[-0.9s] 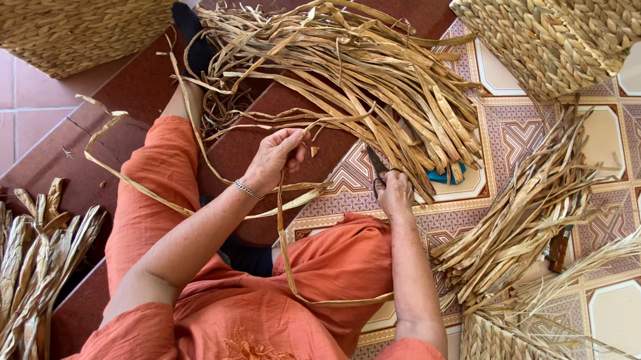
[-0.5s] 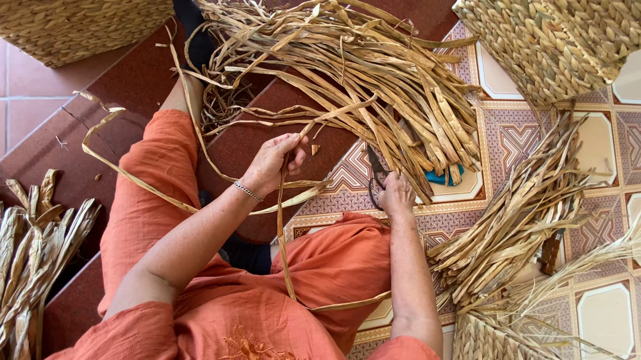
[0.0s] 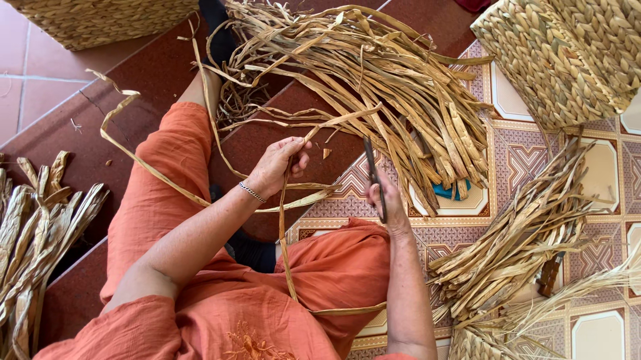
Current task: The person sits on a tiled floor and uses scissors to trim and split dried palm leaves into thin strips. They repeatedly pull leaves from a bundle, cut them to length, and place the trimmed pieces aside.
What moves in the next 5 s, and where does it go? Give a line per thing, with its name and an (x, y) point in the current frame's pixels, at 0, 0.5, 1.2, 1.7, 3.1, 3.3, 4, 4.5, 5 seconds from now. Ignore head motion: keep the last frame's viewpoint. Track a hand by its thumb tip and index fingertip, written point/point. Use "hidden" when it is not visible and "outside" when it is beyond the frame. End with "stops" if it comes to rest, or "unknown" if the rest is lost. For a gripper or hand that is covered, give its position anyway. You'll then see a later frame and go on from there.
black scissors: (376, 180) (338, 156) (383, 196) stops
long tan dried leaf strip: (282, 220) (272, 217) (294, 196) (291, 187) (500, 261) hidden hidden hidden hidden
pale kinked dried leaf strip: (172, 185) (172, 185) (172, 185) (172, 185) (172, 185) (172, 185) (190, 187) (192, 192) (193, 208)
thin wavy dried leaf strip: (222, 156) (222, 156) (222, 156) (222, 156) (223, 169) (222, 166) (233, 166) (234, 164) (237, 176)
left hand: (300, 139)/(307, 149) (283, 137)/(291, 145) (201, 81)/(212, 85) (208, 57)/(215, 69) (299, 203)/(296, 194) (300, 214)/(295, 201) (329, 191)/(324, 187) (319, 181)/(318, 176) (329, 187)/(334, 184)
right hand: (373, 188)/(369, 167) (331, 161)/(338, 141) (382, 204)/(384, 185) (332, 277)/(334, 267) (456, 269)/(477, 279) (442, 236)/(449, 241) (353, 186)/(348, 187) (341, 191)/(348, 183) (350, 188)/(354, 179)

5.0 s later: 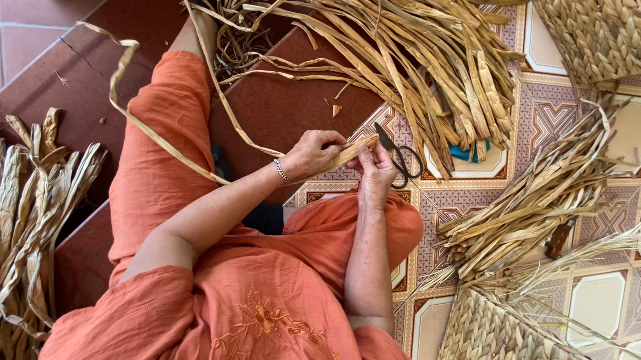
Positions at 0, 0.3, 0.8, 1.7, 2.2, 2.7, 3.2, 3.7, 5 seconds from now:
pale kinked dried leaf strip: (195, 168) (205, 159) (227, 170) (354, 170) (359, 176) (388, 181) (341, 132) (331, 147) (324, 144)
thin wavy dried leaf strip: (240, 133) (246, 133) (277, 140) (359, 167) (372, 172) (403, 181) (347, 129) (337, 143) (329, 142)
left hand: (340, 146)/(345, 142) (365, 152)/(362, 146) (375, 174)/(363, 174) (352, 175)/(338, 169) (314, 186)/(309, 179) (288, 182)/(280, 177) (295, 144)/(293, 159) (312, 155)/(307, 172) (240, 167)/(239, 143)
right hand: (362, 146)/(367, 137) (379, 147)/(369, 141) (432, 153)/(420, 151) (537, 140)/(528, 135) (571, 156)/(574, 159) (621, 183)/(605, 188) (504, 157)/(477, 160) (362, 130)/(361, 138) (390, 130)/(386, 135)

